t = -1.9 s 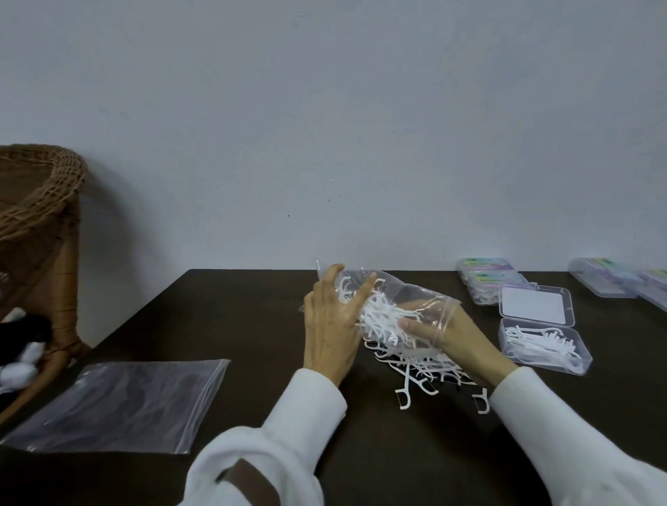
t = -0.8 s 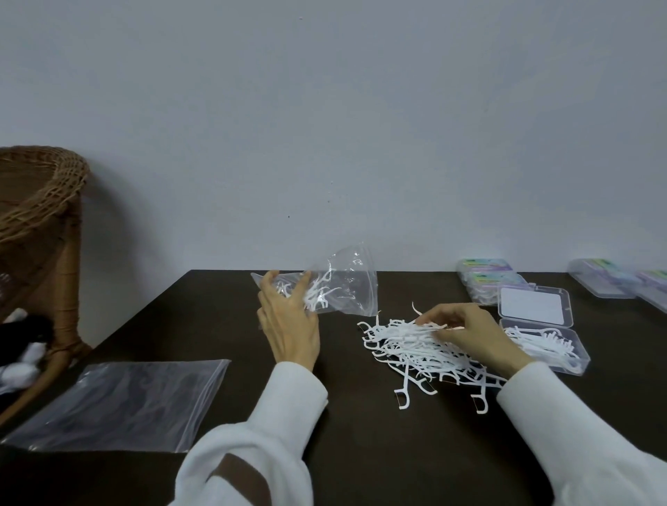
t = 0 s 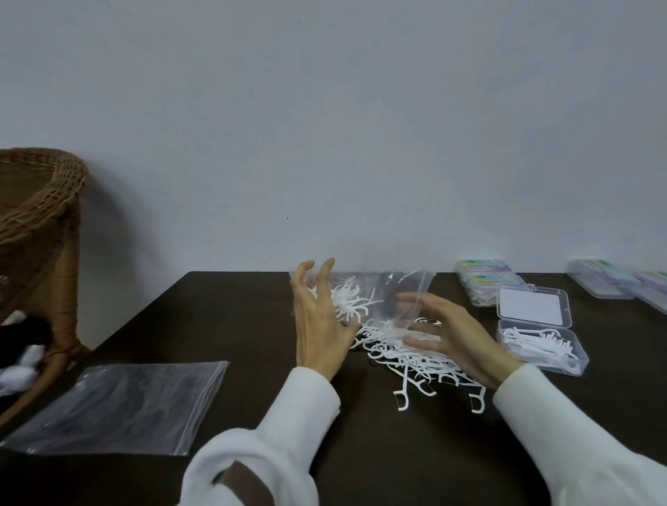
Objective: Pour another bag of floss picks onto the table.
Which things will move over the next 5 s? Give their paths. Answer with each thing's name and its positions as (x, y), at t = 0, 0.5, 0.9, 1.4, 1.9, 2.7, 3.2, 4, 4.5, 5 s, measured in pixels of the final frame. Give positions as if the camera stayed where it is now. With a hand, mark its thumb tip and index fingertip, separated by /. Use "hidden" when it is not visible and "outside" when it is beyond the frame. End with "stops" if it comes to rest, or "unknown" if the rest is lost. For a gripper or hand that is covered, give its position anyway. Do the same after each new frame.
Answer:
clear plastic zip bag: (367, 296) (379, 285) (384, 288) (383, 285) (379, 291) (337, 279) (318, 270) (371, 266) (380, 275) (331, 268)
heap of white floss picks: (344, 299) (340, 290) (350, 293) (367, 295) (375, 307) (372, 300) (399, 347) stops
left hand: (355, 314)/(334, 259) (317, 299)/(293, 260) (326, 285)/(320, 267) (327, 267)/(321, 253) (362, 305)/(350, 275) (324, 292)/(322, 285) (306, 289)/(304, 283) (342, 270)/(347, 250) (365, 300)/(361, 267) (323, 286)/(319, 263)
right hand: (417, 297)/(394, 297) (416, 324)/(413, 272) (425, 330)/(406, 292) (404, 317)/(394, 300) (399, 331)/(399, 305) (423, 305)/(426, 318) (415, 327)/(417, 321) (408, 303)/(390, 283) (390, 330)/(385, 323) (411, 314)/(407, 309)

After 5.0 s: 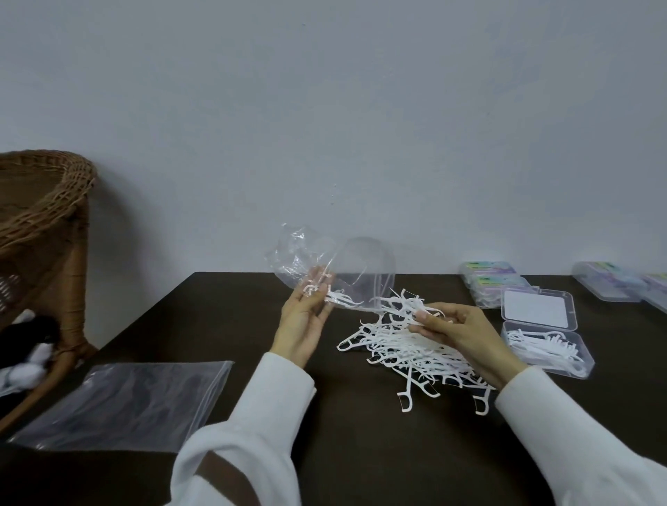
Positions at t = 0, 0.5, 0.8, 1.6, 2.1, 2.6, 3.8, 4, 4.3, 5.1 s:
clear plastic zip bag: (336, 269) (323, 269) (338, 271) (377, 262) (382, 274) (326, 255) (395, 291) (396, 291) (410, 297) (397, 314)
left hand: (327, 287)/(323, 264) (318, 287)/(313, 265) (331, 290)/(328, 268) (352, 263)/(353, 246) (352, 283)/(355, 256) (304, 269)/(303, 245) (336, 280)/(340, 275) (336, 292)/(330, 273) (355, 306)/(347, 284) (351, 330)/(347, 288)
right hand: (415, 315)/(411, 311) (422, 338)/(413, 314) (419, 310)/(412, 299) (404, 311)/(384, 306) (396, 337)/(393, 339) (421, 319)/(417, 313) (427, 296)/(425, 290) (438, 290)/(441, 279) (452, 284)/(453, 264) (446, 286)/(444, 264)

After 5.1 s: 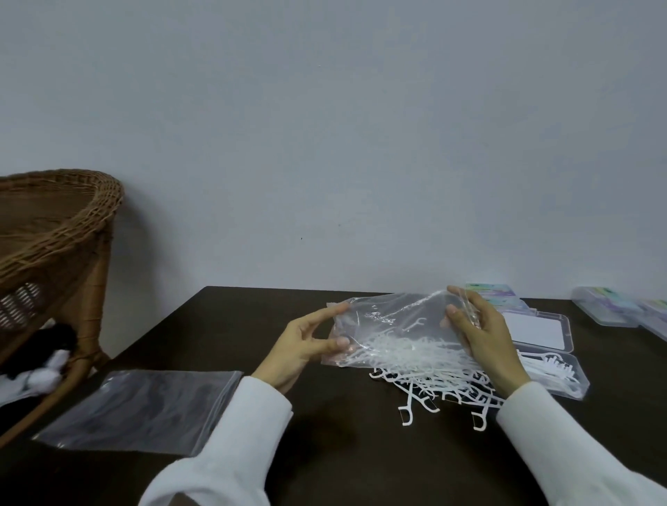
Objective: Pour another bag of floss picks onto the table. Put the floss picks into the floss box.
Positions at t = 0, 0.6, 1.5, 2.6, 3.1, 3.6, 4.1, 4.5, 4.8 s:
clear plastic zip bag: (398, 330) (271, 337) (181, 395) (189, 402) (174, 393) stops
left hand: (355, 343)/(352, 304) (186, 384)/(206, 327) (136, 372)/(142, 340) (178, 394)/(171, 359) (236, 349)/(232, 330) (405, 359)/(400, 330) (439, 355)/(430, 328) (481, 348)/(494, 345) (525, 364)/(534, 357)
right hand: (445, 305)/(444, 284) (317, 318)/(322, 298) (177, 379)/(181, 345) (170, 394)/(182, 364) (260, 353)/(260, 339) (413, 358)/(404, 336) (438, 358)/(434, 332) (514, 345)/(495, 341) (555, 357)/(538, 349)

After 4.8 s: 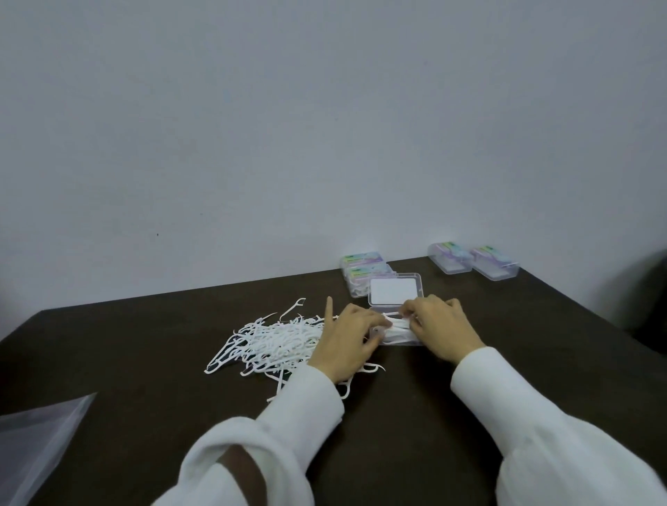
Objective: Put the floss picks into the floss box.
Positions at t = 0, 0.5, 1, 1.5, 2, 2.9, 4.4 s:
small bunch of white floss picks: hidden hidden hidden hidden hidden (239, 302) (252, 309)
left hand: (384, 324)/(392, 316) (389, 323)/(386, 318) (331, 318)/(337, 311) (273, 351)/(274, 326) (264, 342)/(268, 333) (235, 318)/(234, 308) (248, 324)/(248, 312)
right hand: (409, 311)/(397, 307) (413, 310)/(403, 309) (358, 317)/(346, 311) (302, 336)/(294, 313) (306, 326)/(302, 325) (292, 334)/(292, 329) (298, 327)/(301, 322)

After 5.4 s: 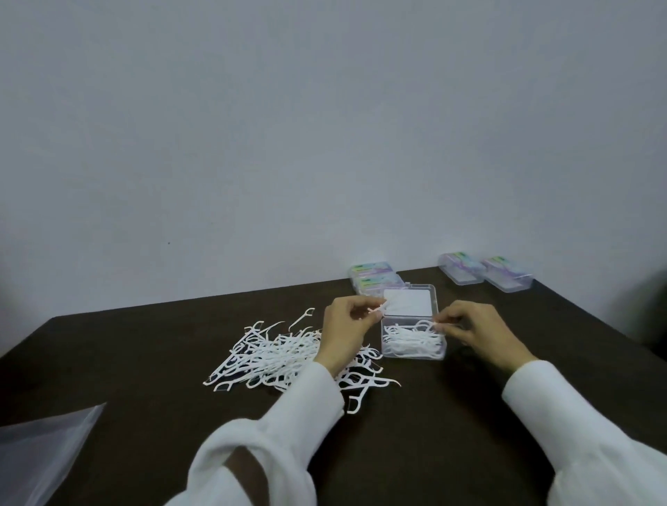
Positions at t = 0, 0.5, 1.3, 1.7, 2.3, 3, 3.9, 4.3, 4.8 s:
small bunch of white floss picks: (379, 308) (403, 322) hidden hidden hidden hidden hidden hidden hidden
small bunch of white floss picks: (430, 324) (443, 296) (435, 322) (433, 325) (439, 305) (415, 325) hidden hidden hidden
left hand: (381, 310)/(384, 298) (395, 321)/(407, 310) (391, 317)/(400, 306) (390, 323)/(399, 314) (394, 324)/(403, 321) (386, 326)/(392, 313) (392, 325)/(398, 322) (385, 322)/(394, 318) (307, 336)/(318, 332)
right hand: (433, 328)/(429, 321) (449, 302)/(444, 294) (434, 311)/(428, 302) (434, 329)/(429, 321) (445, 295)/(442, 286) (421, 320)/(417, 316) (421, 334)/(415, 326) (420, 329)/(414, 322) (347, 339)/(340, 337)

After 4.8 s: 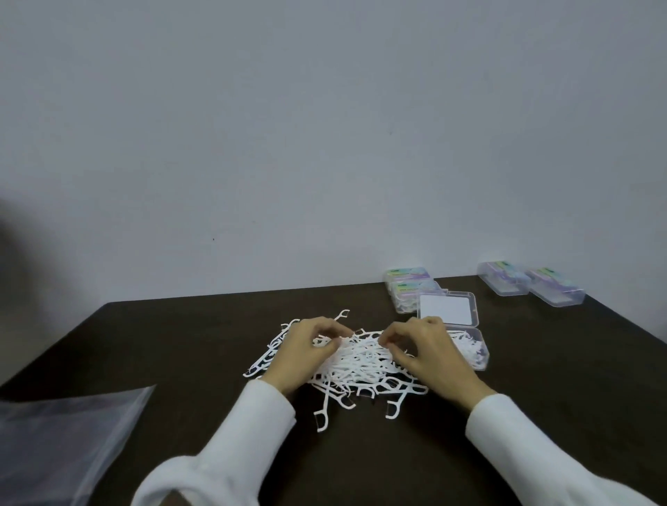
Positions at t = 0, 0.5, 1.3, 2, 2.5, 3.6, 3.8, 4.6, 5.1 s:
small bunch of white floss picks: hidden hidden (311, 323) (327, 303) (395, 294) (416, 289) (433, 294) (414, 297) (414, 303)
small bunch of white floss picks: hidden hidden (376, 318) (420, 312) (451, 325) hidden hidden hidden hidden
left hand: (343, 337)/(355, 334) (317, 363)/(316, 349) (299, 327)/(299, 324) (319, 304)/(326, 301) (387, 292)/(392, 288) (414, 286)/(419, 283) (429, 295)/(436, 294) (407, 296)/(408, 292) (411, 305)/(408, 300)
right hand: (383, 343)/(376, 340) (352, 352)/(347, 346) (377, 318)/(370, 314) (420, 312)/(411, 304) (452, 321)/(441, 314) (459, 324)/(453, 317) (446, 312)/(444, 285) (471, 298)/(458, 306) (460, 305)/(448, 306)

